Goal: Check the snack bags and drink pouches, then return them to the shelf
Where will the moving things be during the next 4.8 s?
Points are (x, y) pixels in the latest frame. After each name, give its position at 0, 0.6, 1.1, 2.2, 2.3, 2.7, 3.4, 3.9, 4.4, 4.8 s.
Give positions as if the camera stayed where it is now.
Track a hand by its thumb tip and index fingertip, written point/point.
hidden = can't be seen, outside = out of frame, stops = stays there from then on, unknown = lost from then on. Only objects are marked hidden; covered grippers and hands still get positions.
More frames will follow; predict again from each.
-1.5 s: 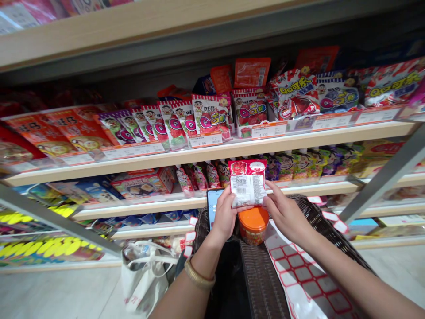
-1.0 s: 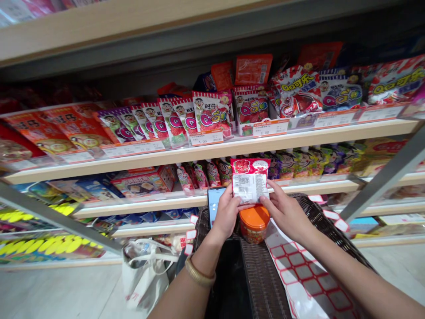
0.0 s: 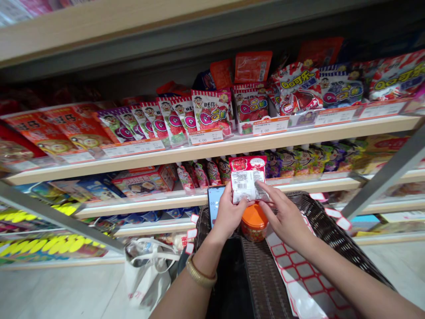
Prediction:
pink strawberry QQ gummy bag: (248, 179) (247, 179) (248, 179) (261, 150) (242, 127) (219, 99) (213, 109) (218, 108) (221, 112) (221, 112)
left hand: (251, 197)/(244, 179) (251, 196)/(243, 180) (252, 196)/(243, 180) (247, 178)/(248, 156) (235, 155)/(235, 133) (211, 119)/(216, 101) (210, 129)/(218, 116) (219, 137)/(226, 124) (231, 138)/(242, 122) (285, 116)/(286, 98)
right hand: (262, 202)/(257, 183) (250, 218)/(243, 198) (251, 217)/(244, 198) (275, 163)/(263, 150) (256, 140)/(247, 135) (239, 104)/(234, 98) (231, 117)/(226, 109) (224, 130)/(223, 126) (282, 107)/(282, 90) (302, 103)/(308, 93)

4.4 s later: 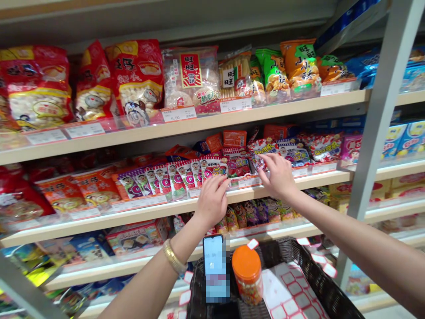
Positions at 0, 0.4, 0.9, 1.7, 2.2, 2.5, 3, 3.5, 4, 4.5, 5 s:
red QQ cola gummy bag: (263, 152) (267, 154) (267, 160) (241, 230) (240, 228) (242, 229) (242, 231) (242, 231) (241, 233) (242, 232) (246, 232)
left hand: (224, 193)/(232, 181) (262, 174)/(261, 161) (256, 187)/(249, 172) (242, 245)/(233, 232) (241, 245)/(233, 233) (241, 246)/(233, 232) (243, 247)/(235, 233) (241, 246)/(237, 236) (238, 244)/(238, 240) (239, 245)/(238, 240) (246, 251)/(238, 238)
right hand: (259, 169)/(257, 158) (273, 164)/(276, 157) (274, 185)/(285, 176) (252, 246)/(252, 234) (253, 247)/(251, 236) (253, 247)/(251, 236) (254, 249)/(254, 237) (254, 250)/(254, 237) (253, 252)/(253, 239) (253, 252)/(253, 237) (255, 250)/(260, 243)

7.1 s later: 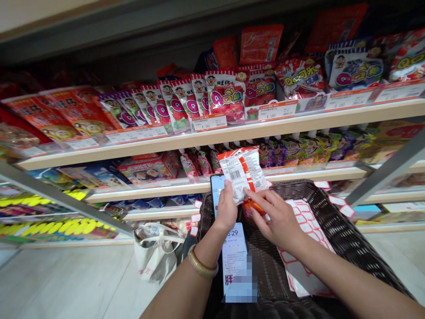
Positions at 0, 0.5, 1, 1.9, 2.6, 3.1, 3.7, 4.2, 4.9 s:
red QQ cola gummy bag: (244, 174) (245, 173) (245, 173) (247, 174) (274, 106) (258, 71) (257, 81) stops
red QQ cola gummy bag: (300, 78) (300, 78) (300, 78) (300, 78) (300, 78) (300, 78) (300, 78) (300, 78) (330, 21)
right hand: (253, 208)/(243, 190) (252, 207)/(243, 189) (253, 207)/(243, 189) (249, 211)/(250, 186) (294, 128)/(281, 122) (277, 87)/(275, 84) (273, 91)/(271, 101) (310, 87)/(312, 77) (340, 55)/outside

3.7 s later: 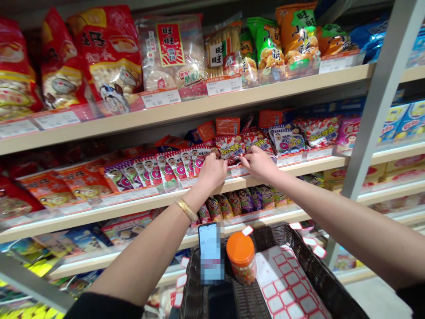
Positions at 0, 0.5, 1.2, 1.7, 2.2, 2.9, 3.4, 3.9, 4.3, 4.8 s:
red QQ cola gummy bag: (258, 142) (258, 142) (260, 129) (239, 212) (236, 220) (238, 221) stops
left hand: (225, 161)/(224, 165) (249, 158)/(250, 153) (249, 149)/(246, 122) (234, 222)/(231, 207) (231, 228)/(234, 220) (236, 238)/(222, 214) (237, 239)/(223, 214) (237, 239)/(222, 215) (237, 239)/(223, 215) (232, 237)/(225, 219)
right hand: (241, 157)/(242, 161) (266, 152)/(267, 144) (268, 147)/(278, 118) (244, 219)/(241, 212) (241, 225)/(240, 224) (249, 223)/(241, 222) (248, 226)/(249, 205) (247, 226)/(248, 205) (247, 226)/(249, 206) (245, 231)/(244, 213)

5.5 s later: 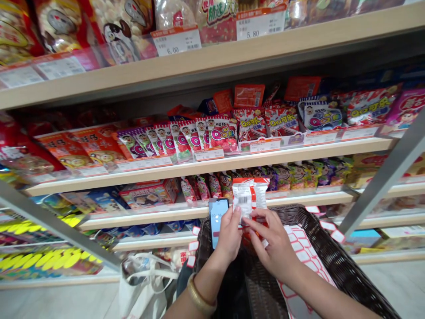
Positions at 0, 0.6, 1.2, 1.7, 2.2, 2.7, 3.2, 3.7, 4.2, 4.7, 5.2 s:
red QQ cola gummy bag: (250, 198) (244, 198) (244, 199) (245, 199) (246, 199) (249, 199) (280, 160) (251, 110) (250, 124) stops
left hand: (241, 206)/(246, 203) (231, 200)/(239, 198) (230, 201)/(240, 199) (231, 202)/(241, 199) (232, 202)/(241, 200) (235, 204)/(247, 201) (268, 202)/(266, 177) (244, 133)/(249, 119) (241, 135)/(243, 136) (271, 136)/(281, 131) (279, 133)/(273, 135)
right hand: (253, 230)/(240, 218) (251, 231)/(239, 219) (251, 231)/(240, 219) (250, 232)/(242, 212) (251, 232)/(242, 212) (252, 230)/(246, 211) (283, 195)/(283, 177) (271, 123)/(264, 122) (262, 133)/(259, 139) (291, 126)/(291, 124) (285, 130)/(283, 129)

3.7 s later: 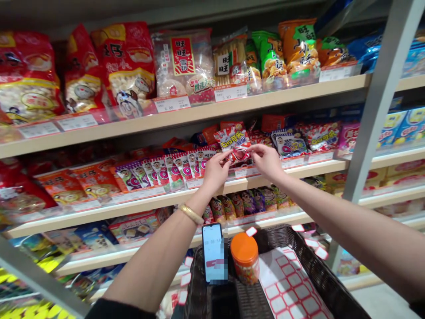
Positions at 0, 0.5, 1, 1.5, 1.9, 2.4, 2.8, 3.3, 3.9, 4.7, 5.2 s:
red QQ cola gummy bag: (234, 144) (235, 154) stops
red QQ cola gummy bag: (260, 139) (260, 139) (260, 139) (258, 145) (261, 137) (246, 189) (240, 221) stops
left hand: (230, 162)/(233, 151) (228, 164)/(230, 164) (252, 164)/(260, 159) (260, 159)/(256, 161) (254, 152)/(256, 140) (247, 204)/(226, 185) (238, 229)/(229, 218) (238, 230)/(231, 219) (245, 239)/(232, 217) stops
right hand: (251, 153)/(246, 152) (245, 161)/(244, 166) (269, 154)/(269, 151) (265, 157)/(264, 155) (271, 150)/(266, 137) (264, 199)/(264, 187) (248, 222)/(245, 228) (248, 222)/(244, 228) (250, 224)/(245, 228) stops

